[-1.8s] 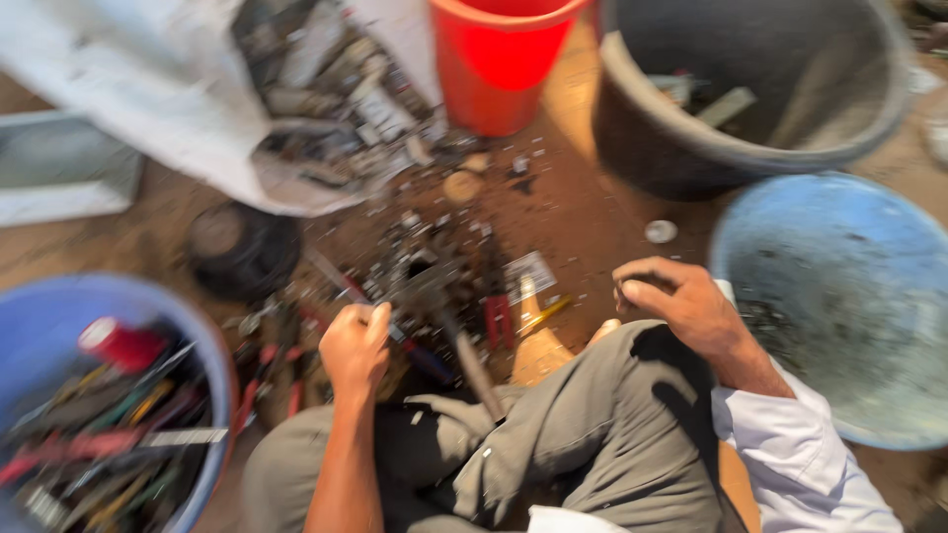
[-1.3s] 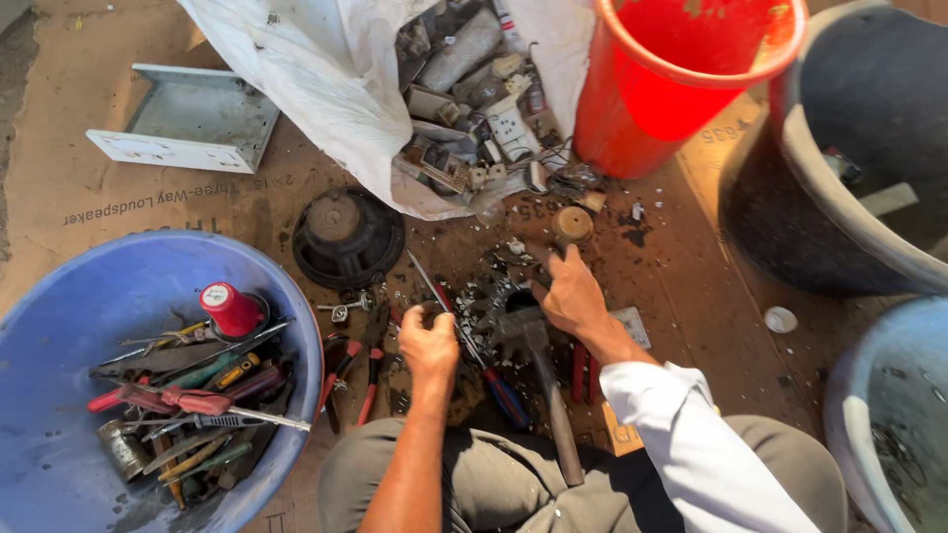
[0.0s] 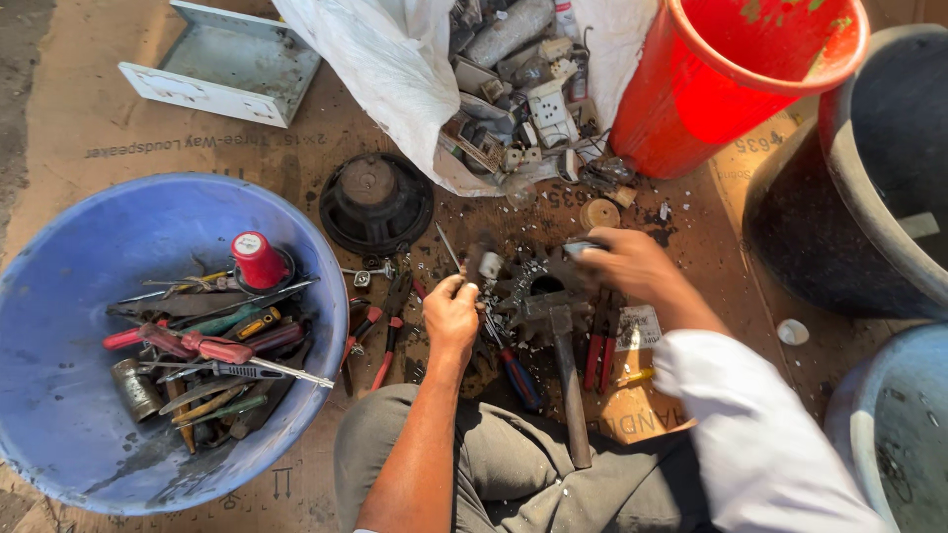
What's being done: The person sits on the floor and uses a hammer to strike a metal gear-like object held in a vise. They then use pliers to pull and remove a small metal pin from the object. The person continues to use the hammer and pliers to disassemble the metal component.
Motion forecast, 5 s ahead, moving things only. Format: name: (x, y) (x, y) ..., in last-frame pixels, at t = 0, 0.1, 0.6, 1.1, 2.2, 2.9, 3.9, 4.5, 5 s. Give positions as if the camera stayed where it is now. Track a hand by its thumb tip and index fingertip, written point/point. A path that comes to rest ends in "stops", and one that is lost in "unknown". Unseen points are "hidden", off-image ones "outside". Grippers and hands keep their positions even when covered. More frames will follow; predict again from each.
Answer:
hammer with metal handle: (566, 363) (566, 363) (566, 363) (578, 359) (584, 322) (596, 340) (575, 396) stops
broken brown and white switch piece: (481, 265) (498, 275) (508, 286) (510, 292) (502, 286) (481, 264) (483, 283) (497, 270) (503, 287)
left hand: (471, 286)/(473, 279) (482, 294)/(481, 289) (487, 309)/(480, 298) (492, 316)/(494, 314) (488, 315)/(487, 321) (482, 292)/(480, 290) (491, 292)/(487, 282) (502, 289)/(509, 281) (503, 302)/(512, 283)
right hand: (589, 263)/(583, 257) (669, 291)/(657, 273) (698, 447)/(701, 406) (572, 356)/(573, 345) (573, 347)/(592, 315) (584, 354)/(584, 358) (816, 494)/(809, 461) outside (561, 387)/(568, 393)

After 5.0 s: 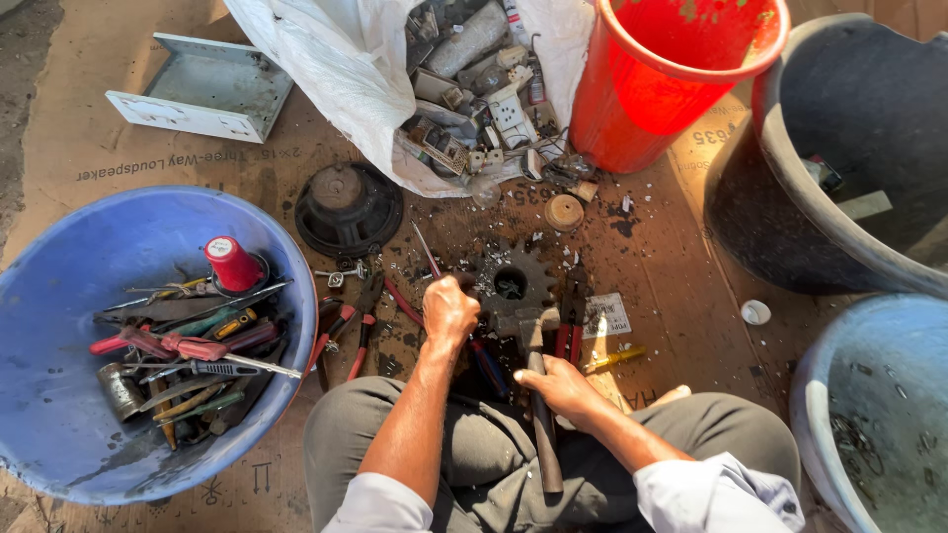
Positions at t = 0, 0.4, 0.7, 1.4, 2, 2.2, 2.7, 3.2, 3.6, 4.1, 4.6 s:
small metal pin terminal: hidden hidden (520, 301) (547, 328) stops
left hand: (462, 295)/(471, 277) (461, 296)/(463, 302) (505, 312)/(506, 299) (539, 334)/(544, 323) (537, 322)/(539, 309) (540, 323)/(543, 313) stops
right hand: (517, 372)/(526, 379) (516, 379)/(528, 377) (554, 338)/(556, 325) (561, 330)/(547, 328) (554, 334)/(544, 325) stops

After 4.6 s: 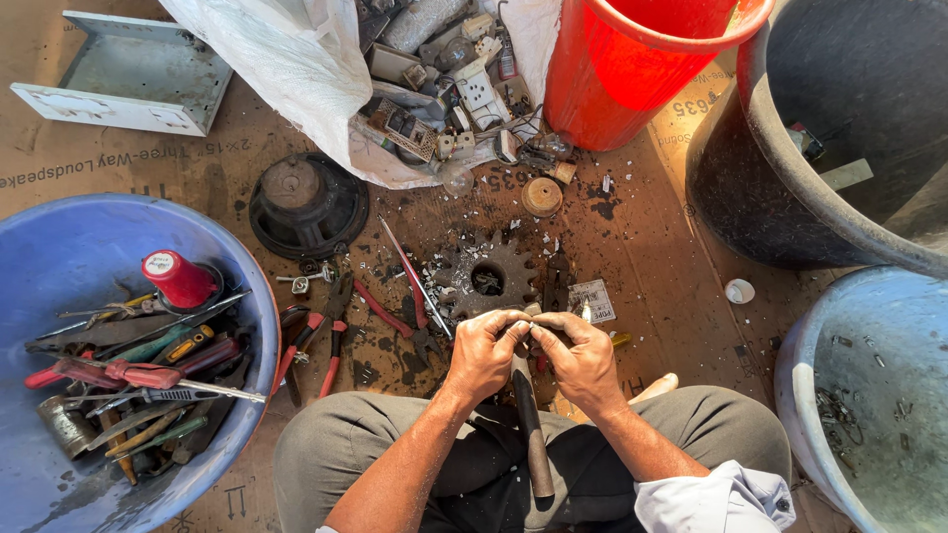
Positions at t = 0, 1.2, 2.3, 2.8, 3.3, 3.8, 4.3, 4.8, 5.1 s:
left hand: (525, 323)/(526, 317) (525, 323)/(530, 321) (516, 326)/(525, 340) (514, 319)/(519, 335) (520, 314)/(524, 340) (516, 312)/(516, 333) (515, 313)/(523, 342) (510, 309)/(524, 331) (521, 322)/(525, 319)
right hand: (537, 331)/(533, 321) (536, 329)/(534, 324) (540, 346)/(531, 340) (533, 338)/(527, 328) (535, 332)/(530, 325) stops

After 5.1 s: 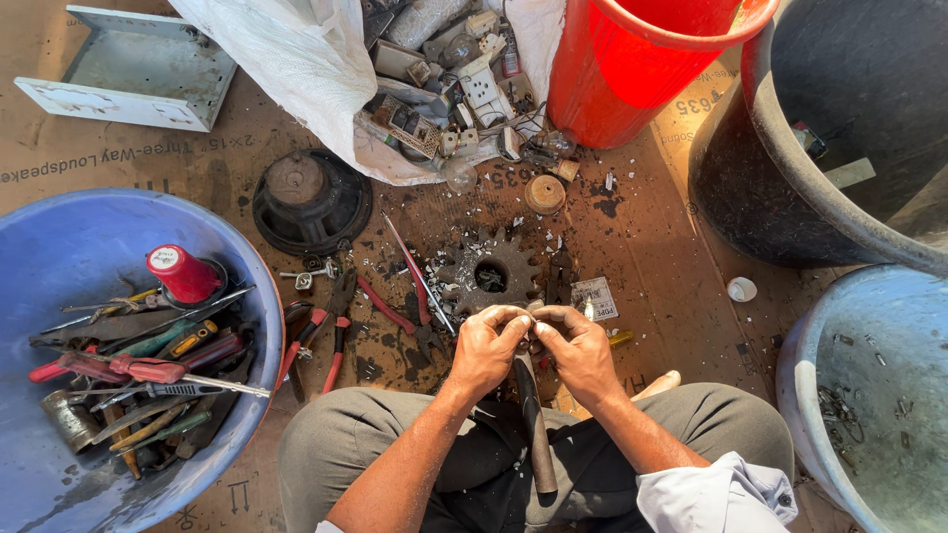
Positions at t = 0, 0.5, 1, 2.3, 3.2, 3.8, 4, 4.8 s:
red-handled pliers: (409, 312) (409, 312) (409, 312) (409, 312) (409, 312) (409, 312) (409, 312) (409, 361)
small metal pin terminal: (530, 318) (532, 321) (530, 332) (526, 319) (532, 316) (374, 255) (384, 259) (406, 264)
left hand: (525, 319)/(528, 316) (526, 321)/(529, 322) (521, 325)/(529, 331) (518, 310)/(521, 312) (520, 312)/(526, 308) (364, 262)/(367, 244) (369, 263)/(373, 245) (395, 267)/(399, 246)
right hand: (541, 325)/(533, 316) (536, 331)/(537, 318) (534, 340)/(536, 328) (537, 331)/(526, 325) (550, 319)/(534, 327) (425, 364)/(430, 348) (423, 352)/(427, 340) (397, 381)/(393, 353)

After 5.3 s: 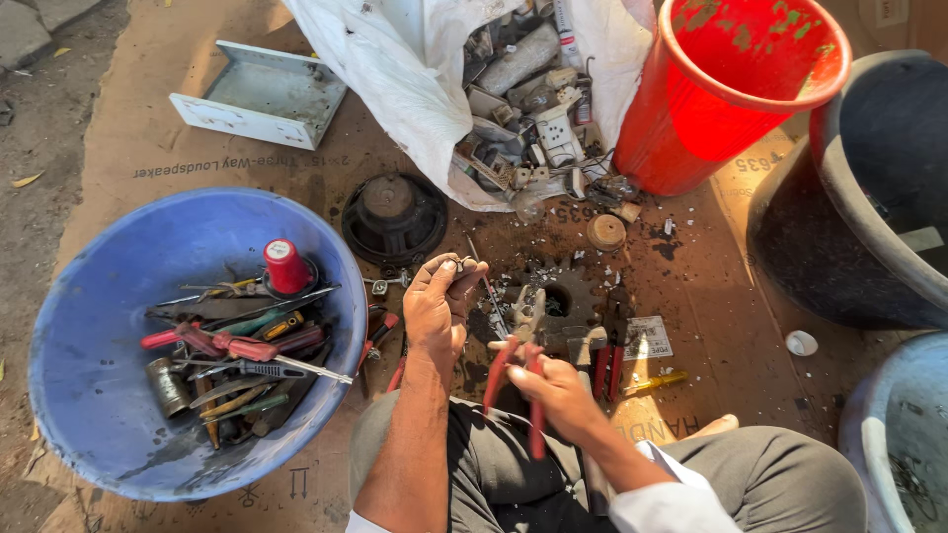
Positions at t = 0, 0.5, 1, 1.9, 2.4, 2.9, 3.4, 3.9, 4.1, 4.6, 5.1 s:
red-handled pliers: (520, 352) (538, 362) (546, 360) (554, 361) (553, 341) (519, 315) (518, 317) (527, 308) (505, 291) (479, 276) (369, 279)
pliers with red and black grips: (391, 329) (391, 329) (391, 329) (391, 329) (391, 329) (391, 329) (391, 329) (391, 329) (391, 329) (391, 329) (418, 358)
red-handled cutters: (610, 349) (610, 349) (610, 349) (610, 349) (610, 349) (610, 349) (610, 338) (695, 355) (636, 352) (589, 361) (589, 361)
small metal pin terminal: (465, 266) (522, 285) (531, 292) (534, 290) (537, 282) (514, 262) (591, 327) (599, 320) (570, 278) (530, 243) (366, 220)
left hand: (447, 264)/(453, 258) (506, 283)/(512, 280) (515, 289)/(524, 285) (518, 294)/(521, 282) (590, 341)/(576, 321) (549, 321)/(530, 307) (527, 327)/(508, 306) (527, 319)/(508, 295) (513, 302)/(493, 285) (485, 283)/(464, 270) (393, 288)/(369, 276)
right hand: (513, 373)/(500, 362) (544, 422)/(526, 391) (563, 419)/(540, 390) (583, 419)/(573, 394) (545, 378)/(568, 350) (573, 366)/(584, 332) (602, 348)/(606, 355) (665, 390)/(667, 389) (623, 362)/(626, 371) (645, 336)/(655, 332) (430, 370)/(440, 362)

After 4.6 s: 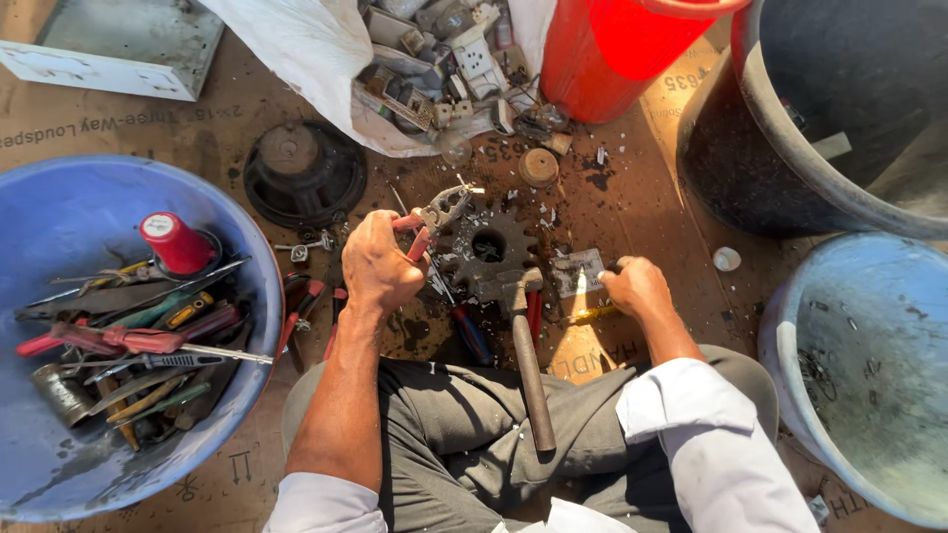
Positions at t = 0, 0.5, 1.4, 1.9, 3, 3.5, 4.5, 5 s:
red-handled pliers: (418, 228) (290, 241) (301, 248) (467, 272) (473, 301) (475, 312) (475, 324) (510, 381)
pliers with red and black grips: (323, 298) (362, 320) (447, 257) (634, 421) (621, 382) (626, 404) (634, 328) (686, 314)
small metal pin terminal: (470, 188) (276, 174) (287, 197) (544, 292) (549, 330) (546, 348) (551, 320) (595, 344)
left hand: (425, 236)/(400, 223) (318, 249)/(289, 238) (326, 243)/(296, 231) (473, 275)/(455, 248) (462, 305)/(458, 273) (472, 319)/(462, 280) (461, 344)/(454, 332) (481, 416)/(496, 420)
right hand: (600, 277)/(610, 272) (378, 332)/(389, 322) (476, 260)/(463, 273) (660, 482)/(608, 436) (663, 431)/(622, 404) (683, 446)/(641, 435) (662, 340)/(649, 318) (679, 304)/(684, 292)

